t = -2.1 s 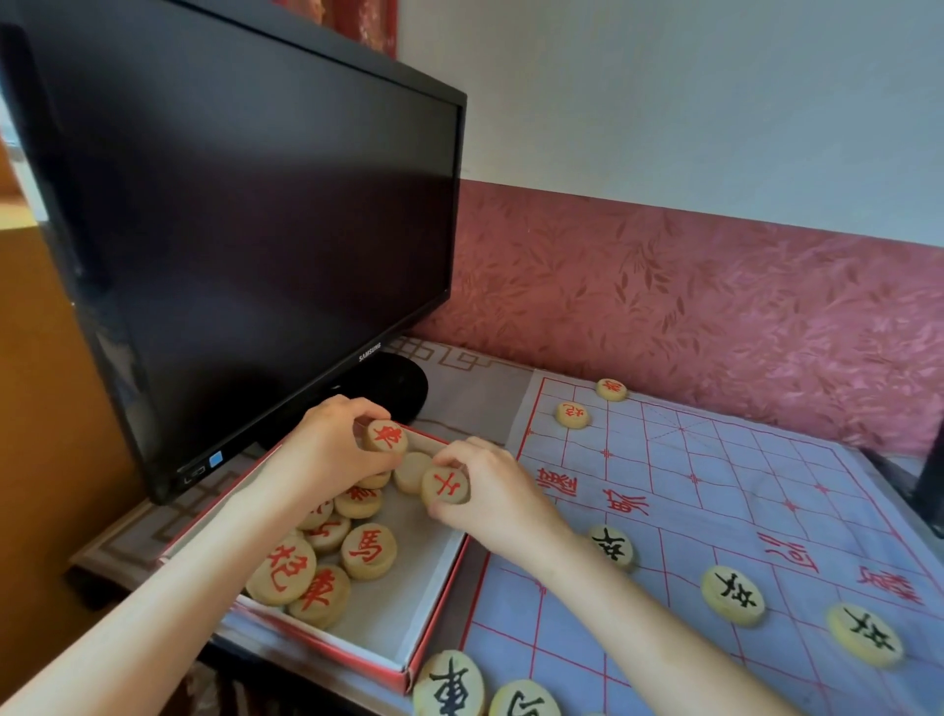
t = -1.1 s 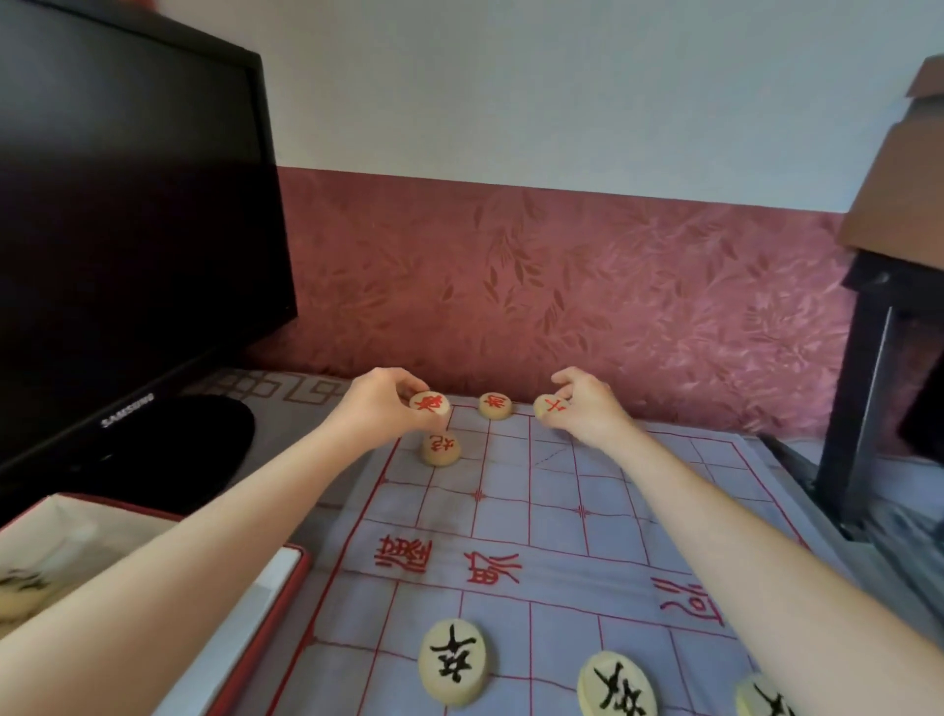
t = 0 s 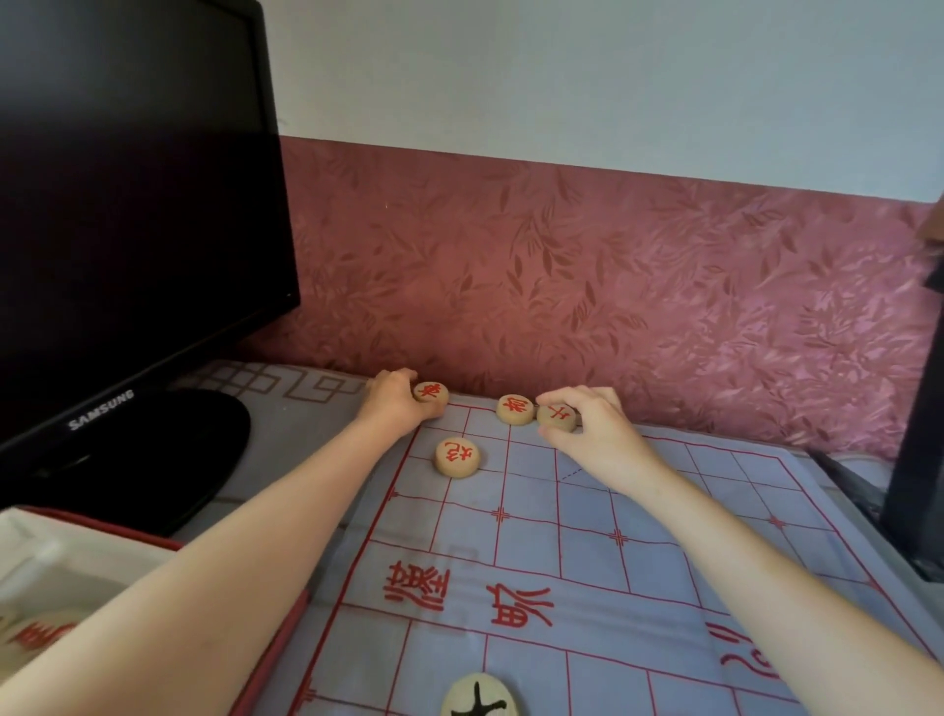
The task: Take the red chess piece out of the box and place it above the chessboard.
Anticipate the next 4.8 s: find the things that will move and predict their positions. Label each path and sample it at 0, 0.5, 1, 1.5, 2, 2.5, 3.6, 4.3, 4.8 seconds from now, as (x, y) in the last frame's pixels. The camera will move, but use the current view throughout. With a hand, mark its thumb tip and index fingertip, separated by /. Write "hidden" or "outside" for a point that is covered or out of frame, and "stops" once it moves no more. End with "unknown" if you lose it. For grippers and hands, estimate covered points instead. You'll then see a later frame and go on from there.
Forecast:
red horse chess piece: (12, 678) (12, 678) (12, 678) (13, 670) (46, 668) (36, 647) (520, 496) (488, 457) (473, 385)
red general chess piece: (162, 614) (162, 614) (163, 614) (175, 637) (185, 636) (196, 610) (638, 452) (598, 421) (593, 426)
left hand: (444, 404)/(412, 373) (315, 432)/(329, 425) (55, 640)/(81, 571) (71, 672)/(93, 591) (83, 689)/(112, 578) (90, 665)/(92, 570) (536, 516)/(526, 461) (503, 481)/(495, 431) (484, 392)/(476, 360)
right hand: (542, 424)/(532, 398) (404, 484)/(388, 440) (127, 672)/(114, 596) (123, 629)/(142, 579) (132, 699)/(162, 588) (146, 674)/(175, 560) (627, 484)/(633, 442) (579, 439)/(600, 405) (578, 402)/(573, 383)

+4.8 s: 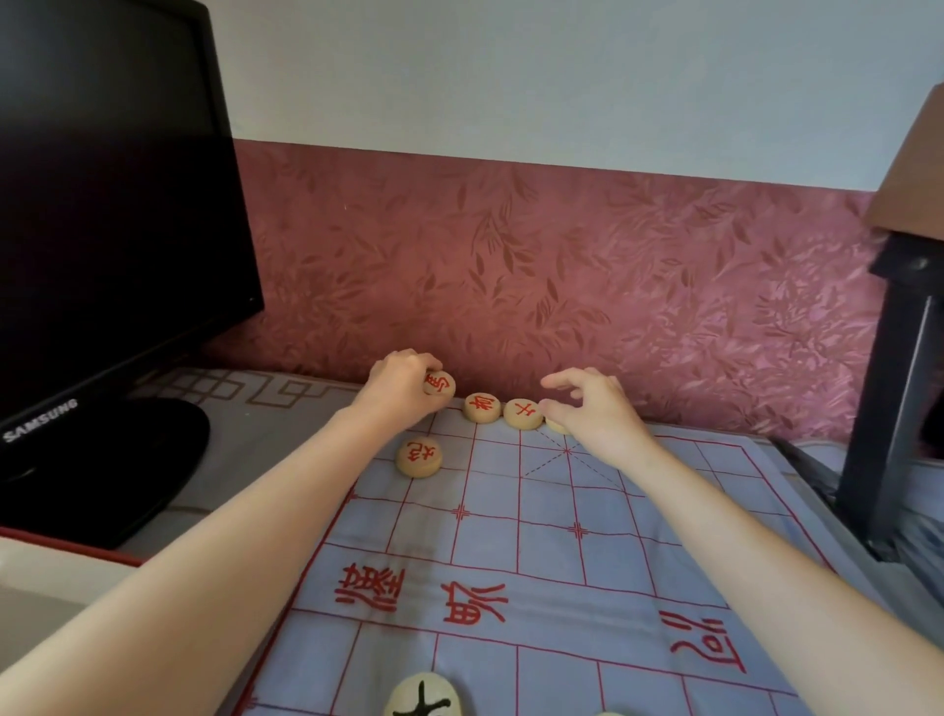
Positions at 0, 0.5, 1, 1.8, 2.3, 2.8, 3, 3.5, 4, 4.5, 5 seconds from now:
red elephant chess piece: outside outside outside outside outside (220, 632) (397, 586) (605, 469) (651, 427) stops
red horse chess piece: hidden hidden hidden outside outside (360, 665) (528, 621) (719, 479) (708, 434) stops
left hand: (449, 392)/(441, 360) (449, 412)/(447, 378) (374, 404)/(387, 379) outside outside/(47, 610) (250, 705)/(283, 563) (427, 650)/(433, 527) (629, 501)/(614, 444) (665, 430)/(656, 406) (669, 444)/(652, 402) (625, 421)/(622, 392)
right hand: (541, 399)/(537, 380) (538, 413)/(522, 399) (422, 455)/(412, 428) outside outside/(1, 697) outside/(338, 591) (502, 674)/(506, 556) (704, 502)/(704, 452) (691, 442)/(701, 411) (692, 452)/(698, 415) (687, 443)/(682, 409)

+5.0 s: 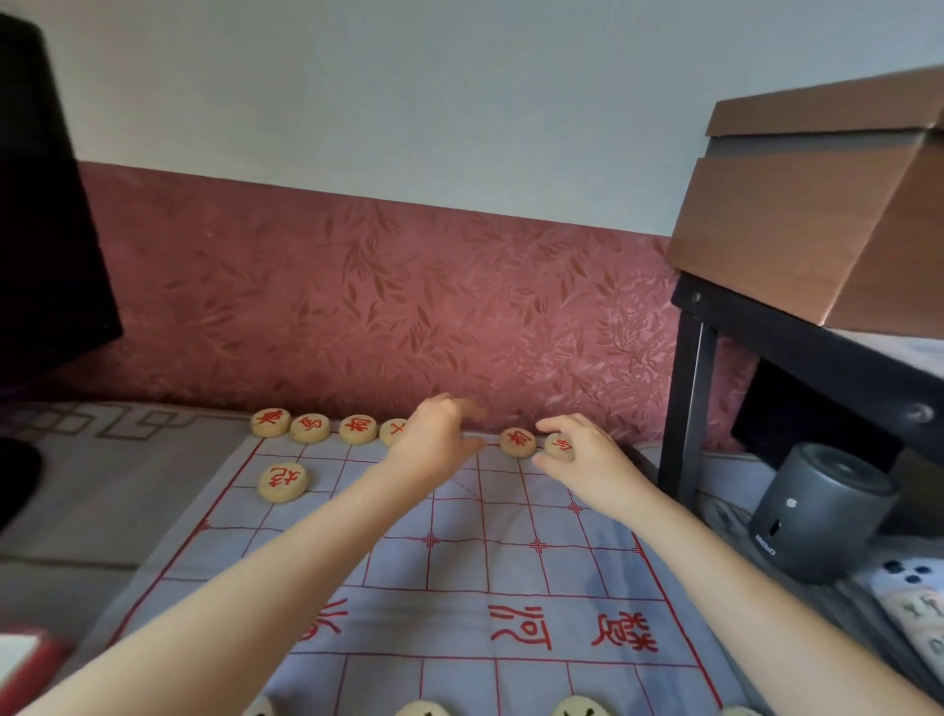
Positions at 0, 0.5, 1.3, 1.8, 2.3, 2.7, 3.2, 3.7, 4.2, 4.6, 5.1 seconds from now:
red soldier chess piece: outside outside outside outside outside outside (304, 547) (419, 506) (416, 513) (429, 531) (423, 536)
red advisor chess piece: hidden hidden outside outside outside outside (430, 486) (484, 429) (476, 438) stops
left hand: (480, 435)/(481, 409) (202, 505)/(228, 486) outside outside outside outside (323, 568)/(321, 501) (435, 516)/(428, 470) (435, 526)/(429, 476) (447, 545)/(438, 489) (294, 527)/(313, 502)
right hand: (532, 451)/(532, 422) (281, 563)/(282, 514) outside outside outside outside (408, 524)/(418, 466) (474, 436)/(489, 404) (464, 432)/(483, 410) (484, 445)/(484, 424) (384, 488)/(374, 458)

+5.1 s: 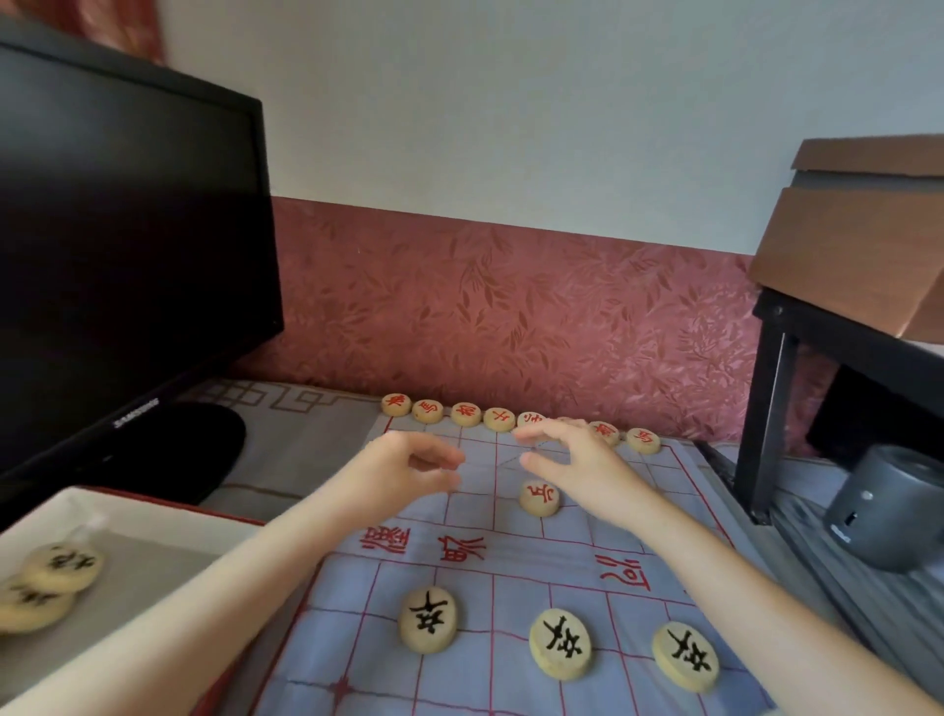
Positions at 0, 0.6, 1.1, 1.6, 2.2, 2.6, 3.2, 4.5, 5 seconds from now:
red cannon chess piece: outside outside outside outside outside (282, 642) (610, 502) (659, 486) (659, 486)
red chariot chess piece: outside outside outside outside outside (200, 614) (464, 533) (675, 437) (679, 443)
left hand: (460, 474)/(469, 458) (0, 619)/(47, 581) outside outside/(52, 704) outside/(144, 649) (228, 644)/(244, 557) (485, 555)/(488, 485) (685, 449)/(669, 432) (694, 447)/(676, 441)
right hand: (518, 453)/(507, 431) outside/(36, 654) outside outside/(135, 628) outside/(161, 629) (285, 666)/(282, 575) (600, 525)/(601, 483) (709, 518)/(705, 495) (710, 515)/(702, 496)

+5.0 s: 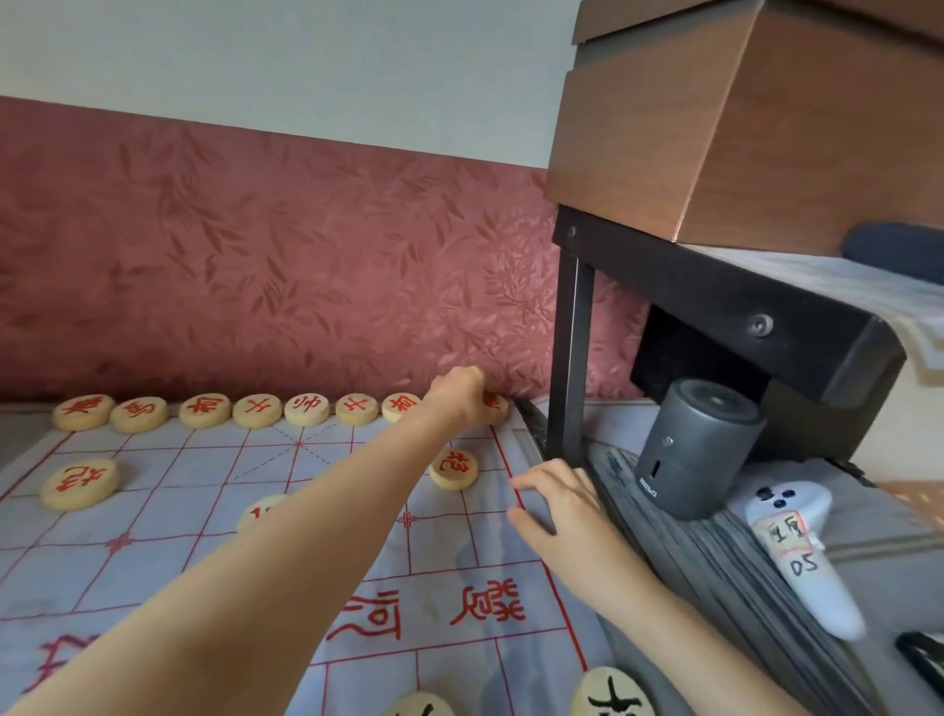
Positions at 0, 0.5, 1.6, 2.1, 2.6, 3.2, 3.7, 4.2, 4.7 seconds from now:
red soldier chess piece: hidden hidden hidden hidden hidden hidden hidden (166, 608) (411, 501)
red soldier chess piece: hidden hidden hidden hidden hidden hidden outside (394, 557) (533, 496)
left hand: (507, 408)/(492, 403) (473, 396)/(470, 380) unknown

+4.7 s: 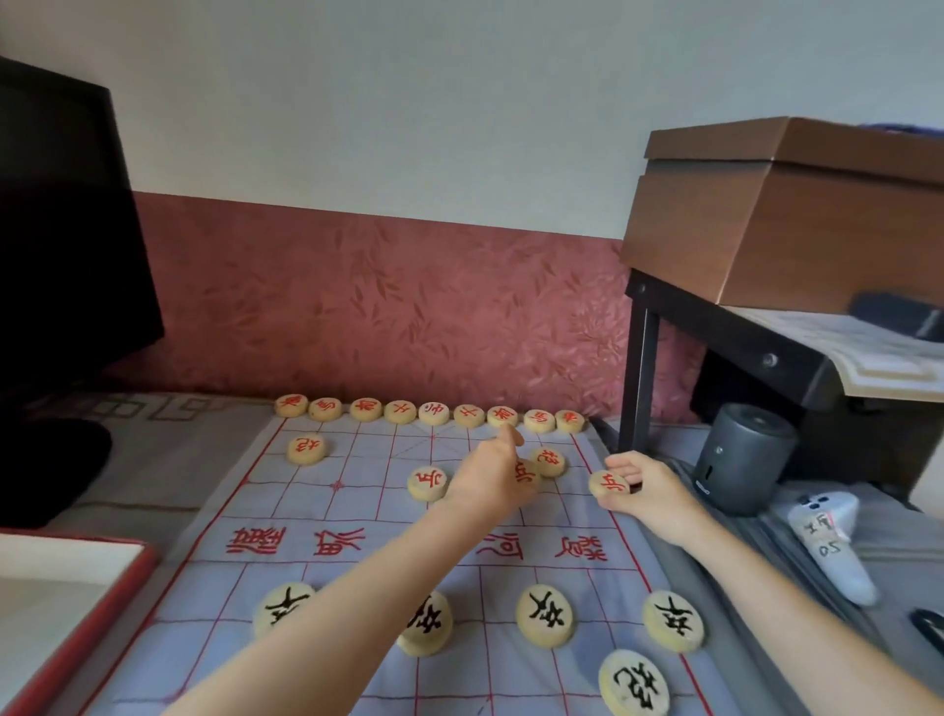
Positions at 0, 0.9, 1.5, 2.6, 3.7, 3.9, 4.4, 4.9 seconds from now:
red soldier chess piece: hidden hidden hidden outside (337, 476) (328, 481) stops
black cannon chess piece: outside outside outside (84, 560) (403, 504) (367, 522) (184, 679) hidden
left hand: (529, 474)/(516, 440) (477, 468)/(472, 435) outside outside (353, 487)/(349, 453) (335, 474)/(331, 443) (72, 521)/(109, 496) outside
right hand: (601, 507)/(605, 468) (533, 474)/(532, 438) (45, 587)/(36, 536) (12, 617)/(26, 534) (378, 533)/(384, 477) (337, 555)/(342, 493) outside/(144, 642) outside

